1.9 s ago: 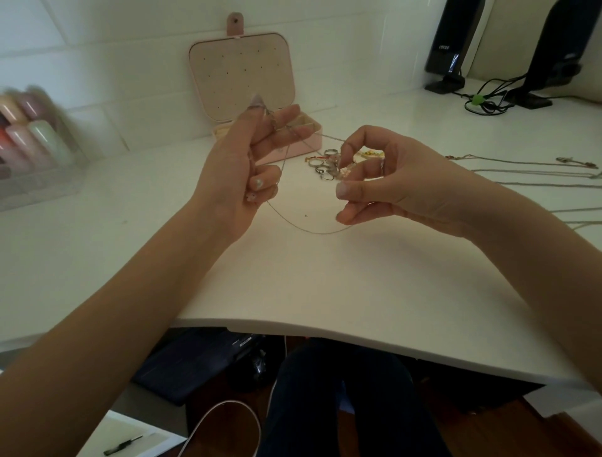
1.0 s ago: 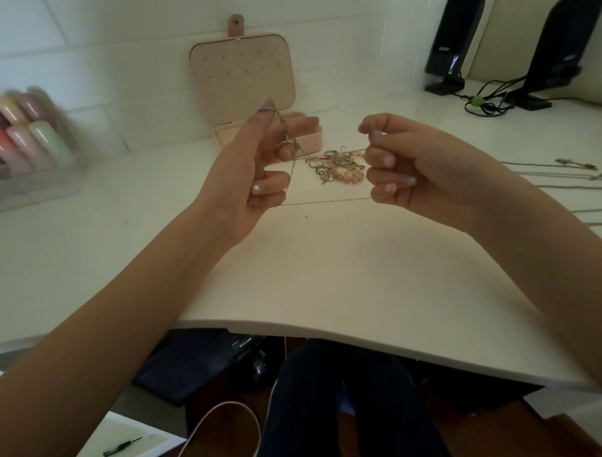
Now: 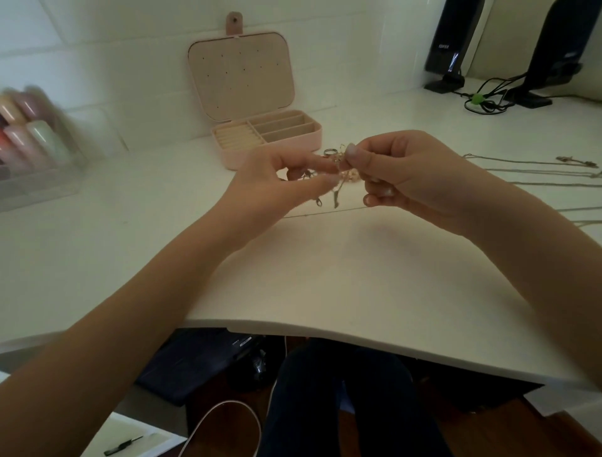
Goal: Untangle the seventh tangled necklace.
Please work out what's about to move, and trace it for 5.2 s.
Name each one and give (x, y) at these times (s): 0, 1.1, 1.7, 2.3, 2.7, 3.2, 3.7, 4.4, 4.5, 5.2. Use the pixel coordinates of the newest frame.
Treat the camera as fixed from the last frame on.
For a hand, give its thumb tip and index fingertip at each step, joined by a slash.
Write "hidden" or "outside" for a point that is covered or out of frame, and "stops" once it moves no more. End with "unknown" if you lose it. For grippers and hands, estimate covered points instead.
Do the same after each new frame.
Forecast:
tangled silver chain necklaces with pendants: (325, 188) (306, 198) (303, 196) (306, 198) (308, 200) (307, 203) stops
left hand: (330, 177)/(336, 168) (318, 179)/(334, 186) (329, 178)/(328, 184) (325, 179)/(322, 182) (327, 181)/(323, 183) (320, 184)/(318, 184) (316, 183)/(318, 185) (328, 184)/(325, 186) (337, 186)/(329, 185) (339, 184)/(329, 198)
right hand: (339, 152)/(335, 174) (345, 173)/(335, 179) (336, 180)/(333, 178) (329, 180)/(326, 177) (331, 179)/(329, 182) (344, 173)/(340, 175) (358, 156)/(352, 162) (365, 161)/(366, 176) (349, 190)/(354, 201) (324, 196)/(325, 189)

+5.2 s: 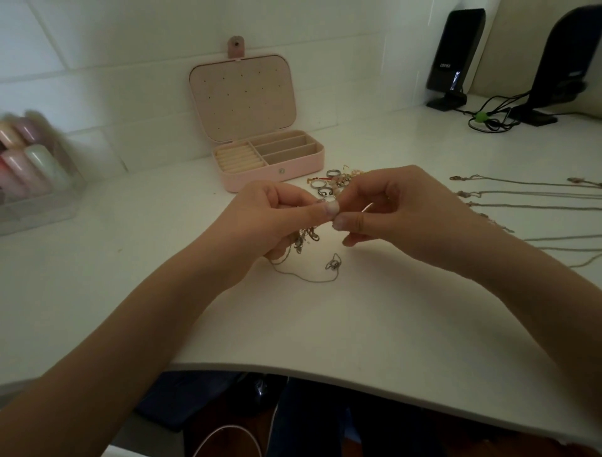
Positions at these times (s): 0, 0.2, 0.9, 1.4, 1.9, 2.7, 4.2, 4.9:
tangled silver chain necklaces with pendants: (306, 236) (305, 235) (313, 191) (317, 193) (343, 188) (401, 211) (360, 185) (341, 210)
left hand: (343, 215)/(333, 228) (337, 209)/(329, 224) (300, 166)/(316, 174) (305, 163)/(326, 171) (304, 180)/(318, 195) (325, 187)/(325, 193) (289, 181)/(283, 209) (264, 171)/(260, 196)
right hand: (328, 225)/(329, 218) (328, 215)/(331, 209) (358, 166)/(361, 172) (362, 168)/(356, 175) (399, 142)/(387, 148) (415, 134)/(407, 142) (402, 147)/(405, 148) (365, 191)/(370, 199)

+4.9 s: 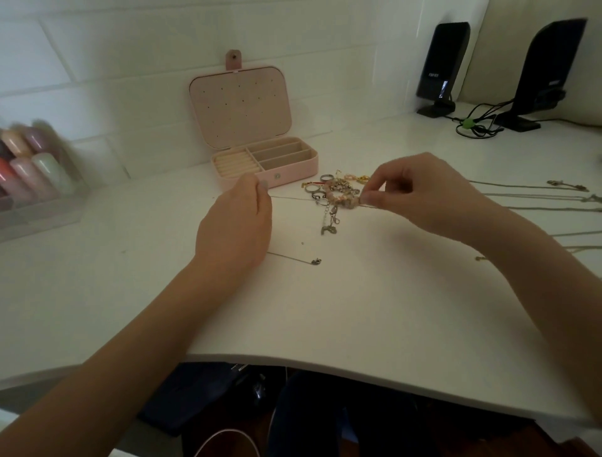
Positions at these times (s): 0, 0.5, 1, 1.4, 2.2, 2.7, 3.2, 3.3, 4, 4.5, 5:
tangled silver chain necklaces with pendants: (333, 212) (353, 191) (342, 199) (349, 213) (381, 204) (378, 215) (347, 231) (351, 228) (351, 216) (343, 205) (344, 198)
left hand: (260, 176)/(256, 200) (280, 191)/(274, 216) (292, 201)/(301, 205) (340, 199)/(345, 207) (298, 225)/(285, 238) (235, 216)/(236, 238) (351, 222)/(357, 211) (355, 214)/(361, 205) (358, 203)/(364, 199) (348, 185)/(350, 188) (343, 176)/(349, 179)
right hand: (354, 194)/(360, 202) (369, 157)/(365, 174) (351, 163)/(346, 181) (346, 170)/(343, 190) (374, 163)/(376, 177) (367, 182)/(368, 194) (348, 186)/(346, 208) (354, 178)/(351, 199) (362, 178)/(362, 181) (336, 223)/(342, 220) (360, 211)/(361, 214)

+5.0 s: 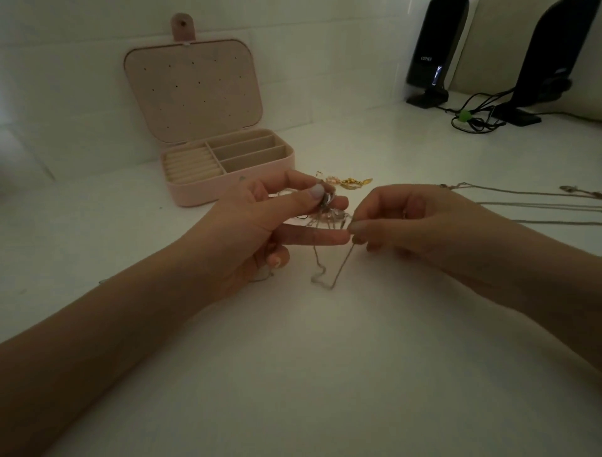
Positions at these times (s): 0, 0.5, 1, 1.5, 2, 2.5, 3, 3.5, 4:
tangled silver chain necklaces with pendants: (325, 217) (326, 211) (331, 222) (346, 229) (332, 222) (330, 228) (344, 226) (350, 234) (351, 241)
left hand: (323, 189)/(331, 191) (303, 201)/(322, 199) (302, 206)/(326, 214) (331, 211)/(357, 217) (334, 222)/(323, 220) (343, 217)/(342, 234) (338, 215)/(354, 242) (327, 209)/(338, 233) (343, 224)/(344, 235)
right hand: (346, 234)/(348, 237) (391, 190)/(405, 195) (363, 229)/(337, 212) (366, 221)/(357, 228) (363, 204)/(372, 227) (368, 185)/(387, 221) (378, 165)/(390, 205) (371, 207)/(366, 223) (355, 224)/(339, 218)

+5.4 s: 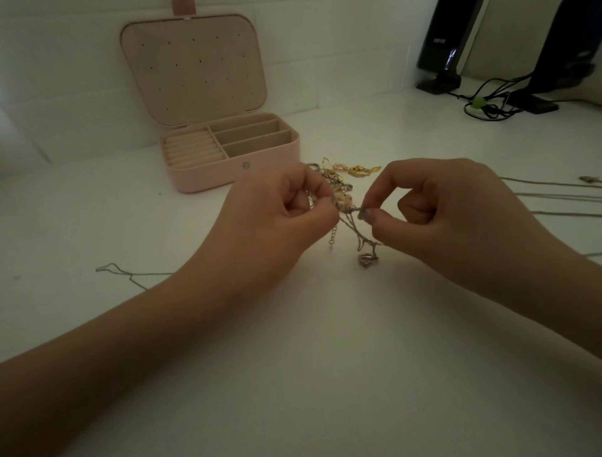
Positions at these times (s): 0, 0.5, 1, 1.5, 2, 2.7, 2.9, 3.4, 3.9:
tangled silver chain necklaces with pendants: (357, 229) (359, 237) (365, 231) (361, 235) (392, 231) (380, 228) (366, 227) (378, 237) (360, 221)
left hand: (333, 199)/(333, 210) (354, 196)/(348, 210) (349, 207)/(354, 217) (341, 212)/(345, 216) (337, 209)/(341, 215) (346, 195)/(360, 202) (370, 203)/(359, 207) (357, 231)/(339, 228) (359, 238)/(330, 241)
right hand: (360, 217)/(364, 225) (345, 214)/(343, 220) (372, 200)/(391, 212) (363, 194)/(394, 229) (407, 150)/(441, 203) (385, 204)/(338, 231) (376, 215)/(336, 231) (362, 199)/(344, 243) (357, 198)/(347, 206)

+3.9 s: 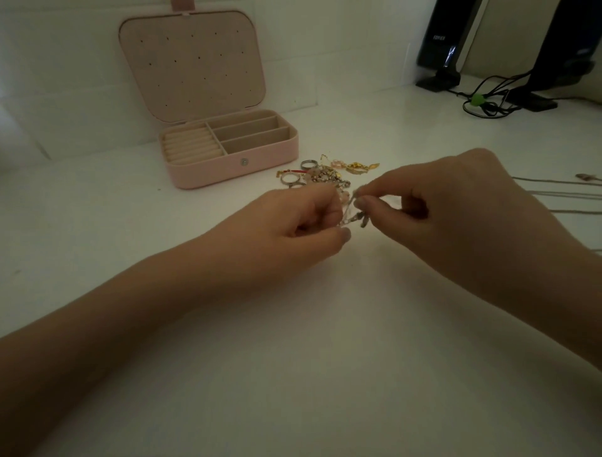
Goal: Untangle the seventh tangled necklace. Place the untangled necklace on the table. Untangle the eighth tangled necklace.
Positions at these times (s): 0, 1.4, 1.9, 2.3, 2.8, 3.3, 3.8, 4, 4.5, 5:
tangled silver chain necklaces with pendants: (357, 217) (295, 236) (272, 234) (272, 262) (263, 264) (311, 229) (364, 209) (356, 227) (346, 225) (353, 232)
left hand: (355, 233)/(326, 236) (270, 237)/(298, 213) (198, 235)/(266, 214) (159, 211)/(211, 196) (176, 182)/(217, 154) (119, 177)/(161, 173) (145, 205)/(167, 221) (194, 204)/(211, 206) (350, 185)/(337, 194) (316, 154)/(322, 178)
right hand: (353, 194)/(344, 202) (369, 201)/(391, 145) (418, 143)/(410, 165) (375, 212)/(443, 228) (267, 274)/(258, 246) (313, 201)/(327, 216) (376, 110)/(369, 152) (347, 133)/(351, 169) (339, 145)/(349, 180) (352, 155)/(349, 189)

